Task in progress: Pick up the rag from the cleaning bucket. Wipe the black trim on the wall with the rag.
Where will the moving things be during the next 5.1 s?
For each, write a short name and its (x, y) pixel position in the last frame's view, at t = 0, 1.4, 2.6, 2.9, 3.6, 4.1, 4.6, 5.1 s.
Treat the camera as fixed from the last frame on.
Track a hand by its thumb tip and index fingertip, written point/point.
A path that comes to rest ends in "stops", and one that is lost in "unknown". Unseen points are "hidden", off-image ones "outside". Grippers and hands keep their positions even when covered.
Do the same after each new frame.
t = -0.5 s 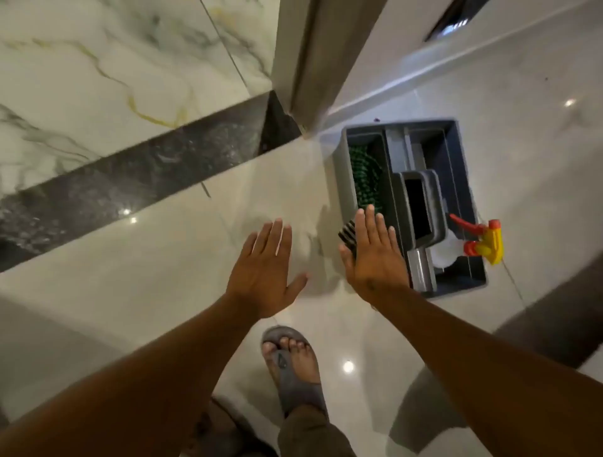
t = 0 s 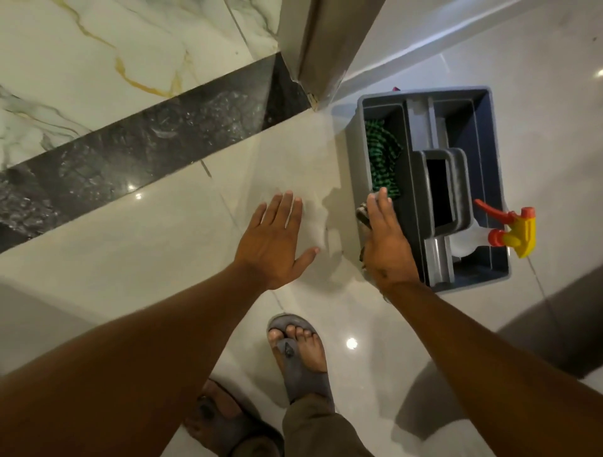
black and white striped rag: (365, 222) (260, 91) (157, 106) (245, 104) (106, 167) (72, 181) (99, 172) (1, 214)
left hand: (317, 244)/(295, 197) (221, 252)/(212, 201) (166, 257)/(156, 209) (219, 235)/(204, 193) (109, 262)/(60, 243) (71, 258)/(33, 262) (67, 261)/(6, 289) (68, 277)/outside
right hand: (371, 233)/(373, 193) (228, 93)/(250, 60) (137, 128)/(128, 93) (215, 81)/(244, 70) (64, 158)/(94, 135) (14, 173)/(54, 146) (56, 168)/(95, 143) (1, 259)/outside

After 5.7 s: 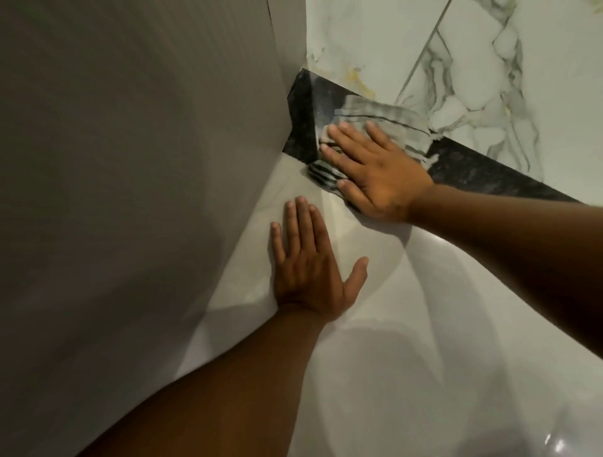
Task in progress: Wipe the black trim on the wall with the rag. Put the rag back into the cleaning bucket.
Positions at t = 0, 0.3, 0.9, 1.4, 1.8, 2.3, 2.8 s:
black and white striped rag: (375, 146) (348, 95) (363, 141) (473, 193) outside outside outside
left hand: (359, 257)/(306, 205) (359, 257)/(307, 204) (360, 259)/(308, 205) (371, 267)/(326, 210) (599, 401)/(596, 317) outside outside
right hand: (337, 180)/(324, 144) (304, 121)/(300, 82) (332, 179)/(317, 143) (423, 198)/(433, 162) outside outside outside

